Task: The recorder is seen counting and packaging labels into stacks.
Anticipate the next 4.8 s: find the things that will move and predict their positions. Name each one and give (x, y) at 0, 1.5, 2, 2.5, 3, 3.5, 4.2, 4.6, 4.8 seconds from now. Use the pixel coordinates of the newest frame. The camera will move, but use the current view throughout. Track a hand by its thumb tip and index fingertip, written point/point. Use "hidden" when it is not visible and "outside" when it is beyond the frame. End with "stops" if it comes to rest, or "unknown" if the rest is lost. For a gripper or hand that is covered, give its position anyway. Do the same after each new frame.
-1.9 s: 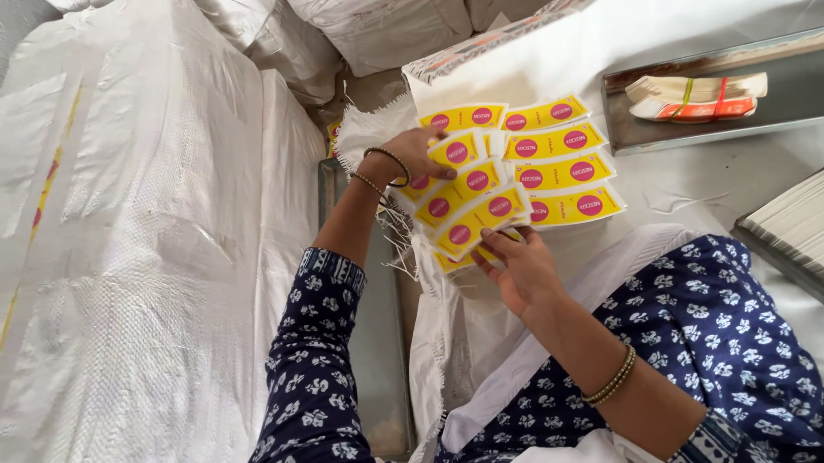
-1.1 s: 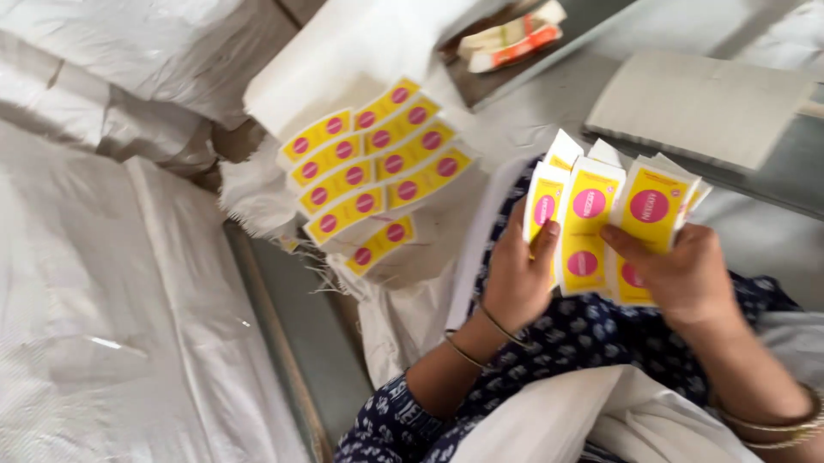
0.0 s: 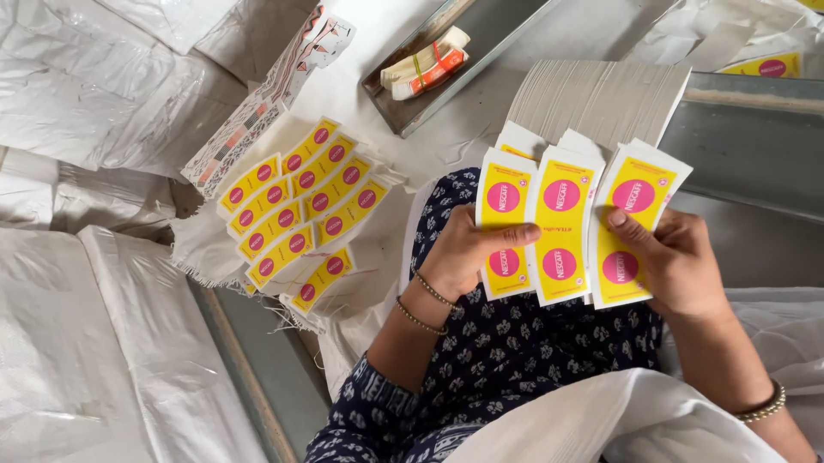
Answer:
bunch of yellow Nescafe labels: (573, 225) (569, 220) (566, 216) (557, 219) (578, 219) (517, 225) (436, 258) (438, 263) (457, 260)
left hand: (532, 231)/(538, 221) (551, 206)/(539, 206) (529, 198)/(538, 207) (515, 205)/(520, 215) (552, 216)/(543, 201) (497, 251)/(488, 213) (357, 276)/(378, 242) (379, 275)/(368, 235) (430, 229)/(429, 214)
right hand: (614, 213)/(597, 218) (605, 208)/(577, 199) (591, 211)/(571, 201) (578, 213)/(577, 205) (625, 213)/(579, 196) (532, 262)/(568, 197) (450, 275)/(454, 244) (441, 277)/(446, 248) (443, 283)/(441, 250)

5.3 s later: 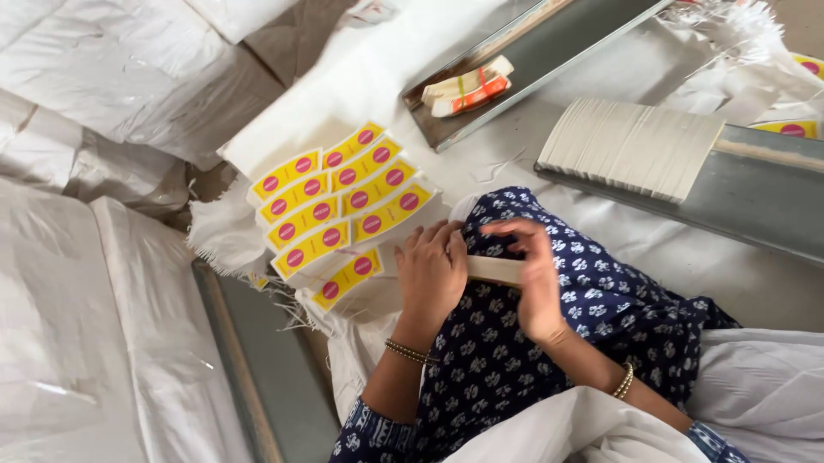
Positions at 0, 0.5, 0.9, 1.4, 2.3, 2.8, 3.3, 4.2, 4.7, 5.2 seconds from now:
bunch of yellow Nescafe labels: (493, 269) (496, 262) (485, 249) (470, 252) (487, 266) (475, 254) (541, 213) (727, 151) (728, 162) (711, 157)
left hand: (456, 236)/(458, 222) (468, 264)/(469, 237) (471, 273)/(464, 222) (405, 273)/(416, 231) (460, 222)/(457, 208) (447, 249)/(444, 208) (503, 200)/(524, 165) (698, 200)/(718, 138) (658, 189)/(703, 125) (639, 187)/(702, 146)
right hand: (510, 262)/(497, 231) (502, 276)/(504, 249) (496, 266)/(496, 225) (482, 272)/(487, 236) (492, 279)/(502, 246) (488, 272)/(506, 247) (566, 238)/(567, 219) (737, 139)/(741, 140) (750, 147)/(762, 137) (713, 168)/(732, 134)

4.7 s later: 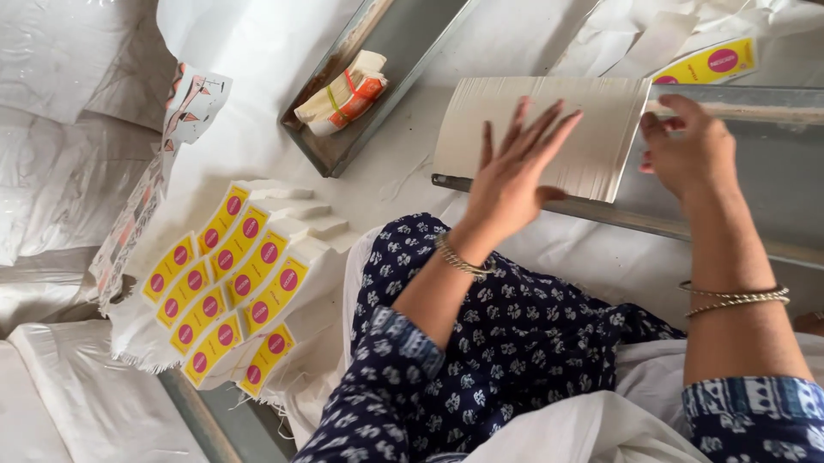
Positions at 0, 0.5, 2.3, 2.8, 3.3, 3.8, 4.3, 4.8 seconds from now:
bunch of yellow Nescafe labels: (628, 139) (611, 136) hidden hidden hidden hidden hidden hidden
bunch of yellow Nescafe labels: hidden hidden hidden (195, 357) (199, 367) (174, 378) (241, 370) (269, 356)
left hand: (559, 192)/(581, 122) (546, 183)/(592, 134) (254, 371)/(196, 333) (183, 381)/(175, 353) (198, 387)/(183, 367) (183, 391)/(137, 375) (194, 390)/(157, 378) (227, 371)/(192, 358)
right hand: (646, 121)/(659, 101) (613, 150)/(627, 102) unknown

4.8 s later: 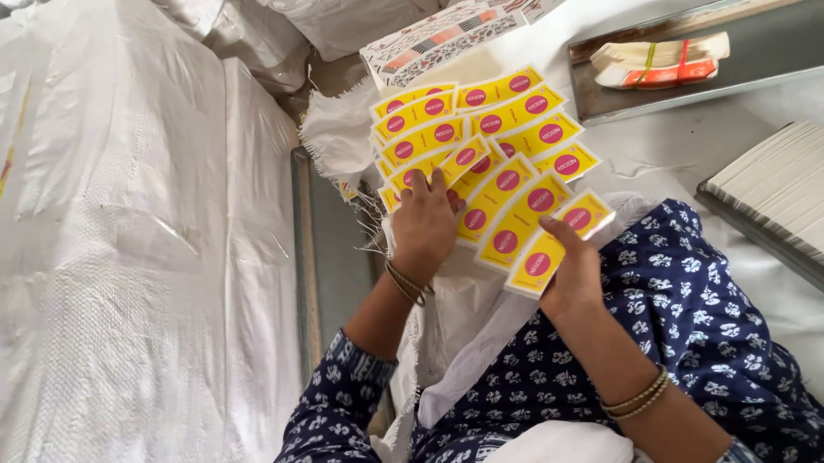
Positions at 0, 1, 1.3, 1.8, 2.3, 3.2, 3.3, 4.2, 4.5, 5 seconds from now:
bunch of yellow Nescafe labels: (512, 216) (510, 221) (550, 247) (685, 308) (717, 314) (780, 324) (787, 308) (784, 330) stops
left hand: (464, 201)/(437, 169) (463, 203)/(438, 188) (491, 223)/(483, 203) (561, 235)/(552, 224) (670, 270)/(661, 251) (730, 282)/(729, 277) (728, 283)/(719, 273) (747, 281)/(747, 273) (748, 303)/(739, 286) (743, 305)/(742, 290)
right hand: (542, 222)/(544, 206) (529, 243)/(542, 221) (576, 273)/(589, 246) (703, 333)/(721, 315) (725, 331)/(733, 306) (788, 339)/(805, 315) (776, 330)/(796, 314) (792, 349)/(806, 329) (760, 337)/(775, 333) (784, 351)/(798, 332)

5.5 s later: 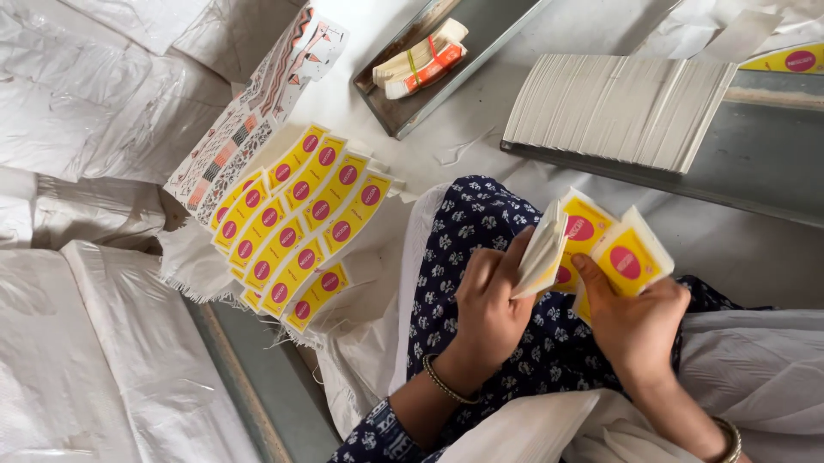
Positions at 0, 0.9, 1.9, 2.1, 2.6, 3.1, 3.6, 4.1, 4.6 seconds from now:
bunch of yellow Nescafe labels: (586, 251) (629, 243) (583, 252) (576, 249) (570, 246) (574, 244) (552, 236) (561, 246) (449, 287)
left hand: (539, 271)/(527, 231) (442, 214)/(447, 205) (549, 247)/(546, 232) (536, 245)/(535, 236) (538, 248)/(539, 220) (536, 263)/(522, 231) (512, 245)/(502, 216) (533, 275)/(517, 203) (421, 304)/(393, 250)
right hand: (579, 257)/(592, 248) (632, 244)/(642, 226) (614, 244)/(607, 238) (620, 240)/(616, 229) (600, 256)/(585, 229) (585, 249)/(587, 225) (602, 239)/(587, 225) (570, 263)/(554, 231) (471, 300)/(456, 251)

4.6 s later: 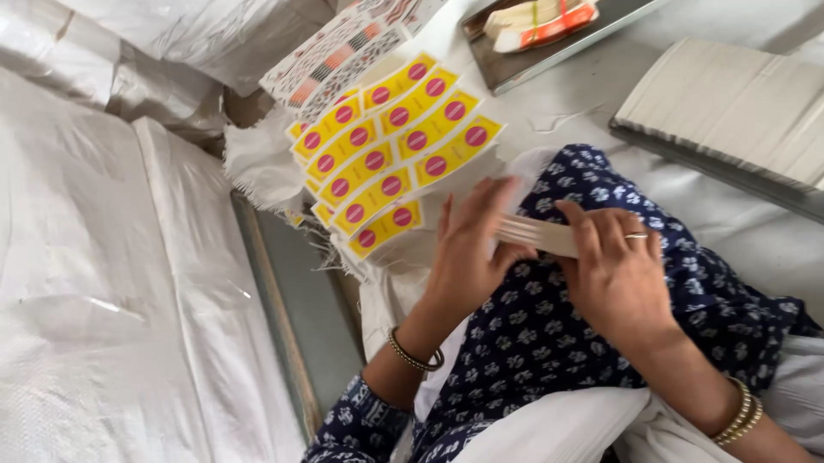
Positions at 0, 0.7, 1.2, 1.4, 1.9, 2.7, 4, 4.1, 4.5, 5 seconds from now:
bunch of yellow Nescafe labels: (547, 237) (555, 225) (589, 232) (595, 230) (569, 235) (551, 218) outside outside outside outside
left hand: (519, 243)/(505, 183) (474, 238)/(483, 194) (556, 180)/(553, 165) (550, 184)/(545, 164) (564, 212)/(551, 162) (547, 264)/(529, 185) (764, 96)/(776, 42) (814, 93)/outside outside outside
right hand: (558, 259)/(564, 204) (556, 250)/(578, 206) (630, 234)/(624, 194) (698, 203)/(625, 183) (574, 256)/(579, 212) (541, 241)/(558, 181) outside outside outside outside

